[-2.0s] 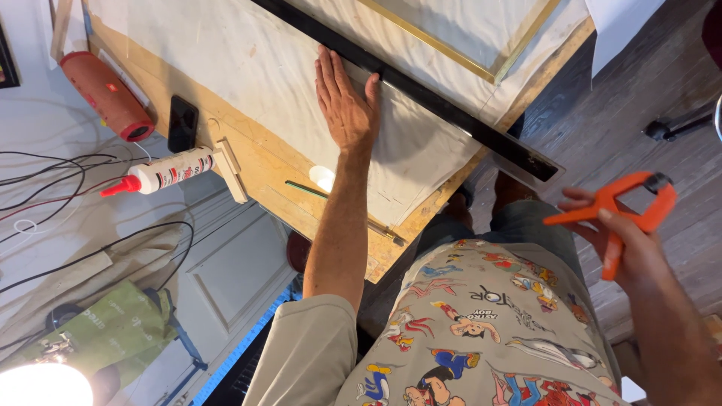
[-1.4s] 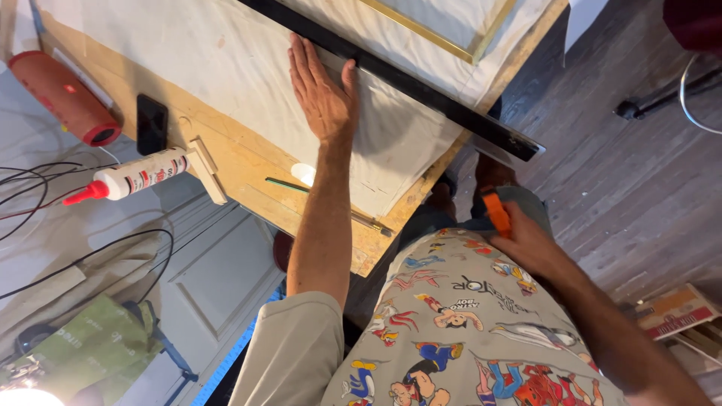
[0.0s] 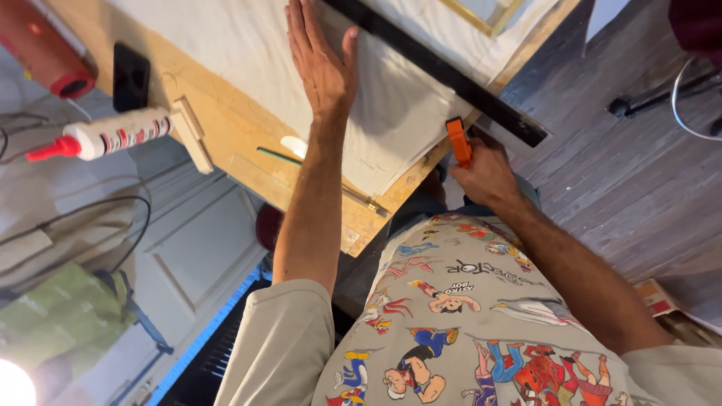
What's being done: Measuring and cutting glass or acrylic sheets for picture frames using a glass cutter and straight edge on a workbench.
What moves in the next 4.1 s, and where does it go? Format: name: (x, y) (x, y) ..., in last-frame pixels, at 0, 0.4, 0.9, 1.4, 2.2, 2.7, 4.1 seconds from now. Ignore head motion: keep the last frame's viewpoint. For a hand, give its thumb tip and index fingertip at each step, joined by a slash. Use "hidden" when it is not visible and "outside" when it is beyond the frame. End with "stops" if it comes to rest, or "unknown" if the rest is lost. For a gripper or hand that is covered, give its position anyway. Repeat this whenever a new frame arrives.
orange spring clamp: (459, 142) (494, 185) (540, 209) (596, 165) (615, 170) (597, 153) (592, 144)
long black straight edge: (395, 39) (439, 87) (439, 87) (437, 91) (438, 86) (435, 78) (417, 53)
left hand: (353, 30)/outside (299, 203)/(262, 214) (310, 260)/(293, 260) (390, 267)/(366, 248) (458, 163)/(443, 145) (452, 157)/(435, 138) (453, 108)/(420, 46)
right hand: (458, 168)/(467, 166) (490, 210)/(498, 195) (523, 227)/(511, 210) (590, 188)/(559, 172) (607, 195)/(575, 180) (587, 177)/(561, 164) (586, 161)/(557, 149)

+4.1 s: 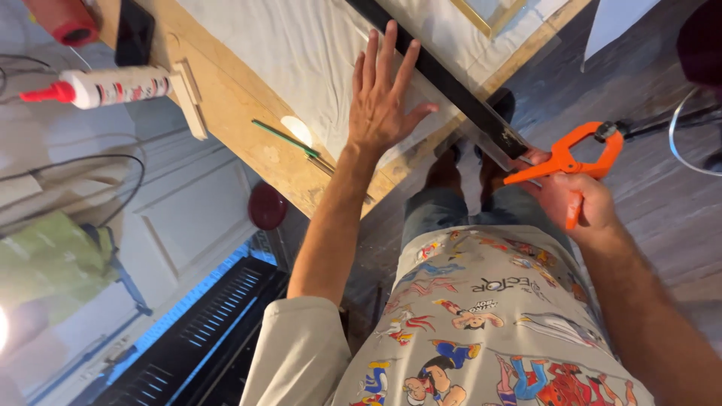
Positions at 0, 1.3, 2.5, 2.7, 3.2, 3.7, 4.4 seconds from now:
orange spring clamp: (567, 162) (465, 187) (456, 131) (456, 130) (451, 138) (452, 144) (452, 144)
long black straight edge: (412, 51) (386, 4) (378, 24) (378, 35) (313, 21) stops
glass cutter with brass fittings: (326, 168) (326, 168) (326, 168) (326, 168) (326, 168) (326, 168) (389, 136)
left hand: (441, 110)/(416, 45) (427, 107)/(402, 33) (432, 107)/(404, 36) (432, 108)/(403, 36) (421, 116)/(394, 42) (281, 157)/(282, 172) (393, 132)/(387, 137)
right hand: (559, 177)/(534, 162) (459, 216)/(459, 201) (447, 158)/(451, 154) (446, 159)/(453, 158) (437, 163)/(450, 171) (480, 209)/(504, 225) (390, 167)/(403, 153)

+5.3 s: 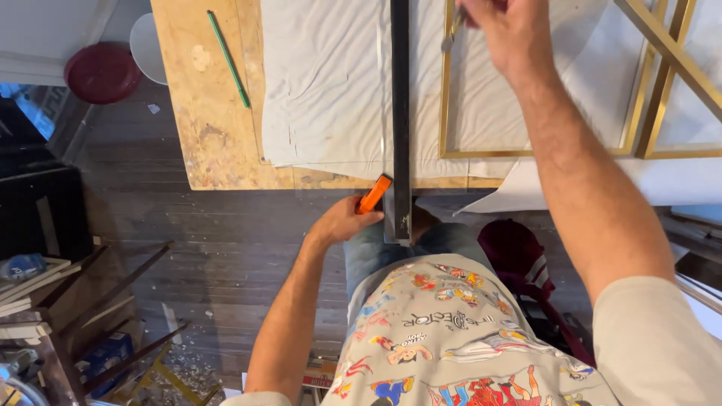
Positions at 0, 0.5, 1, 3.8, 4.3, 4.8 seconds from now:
orange spring clamp: (375, 194) (376, 197) (375, 197) (367, 210) stops
glass cutter with brass fittings: (453, 25) (447, 39) (440, 53) (449, 242) (460, 233) (530, 239)
left hand: (381, 213)/(368, 214) (381, 224)/(373, 213) (368, 224)/(369, 213) unknown

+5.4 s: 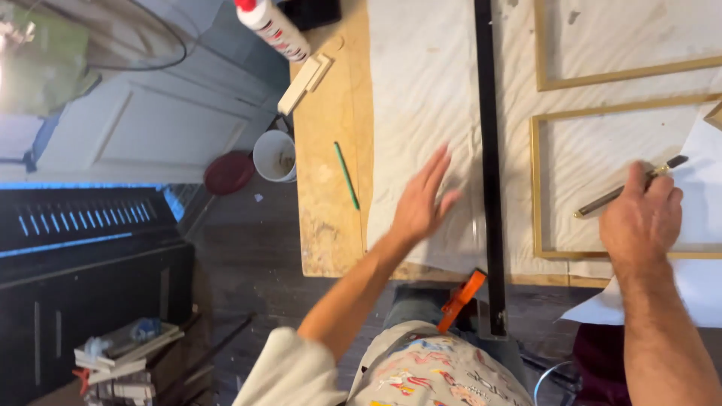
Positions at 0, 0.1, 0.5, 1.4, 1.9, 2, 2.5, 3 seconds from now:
left hand: (459, 192)/(449, 155) (446, 251)/(438, 217) (421, 339)/(413, 307) (66, 125)/(65, 113) (63, 58)/(67, 45) outside outside outside
right hand: (632, 198)/(637, 166) (628, 199)/(643, 165) (625, 197)/(649, 157) (352, 265)/(354, 239) unknown

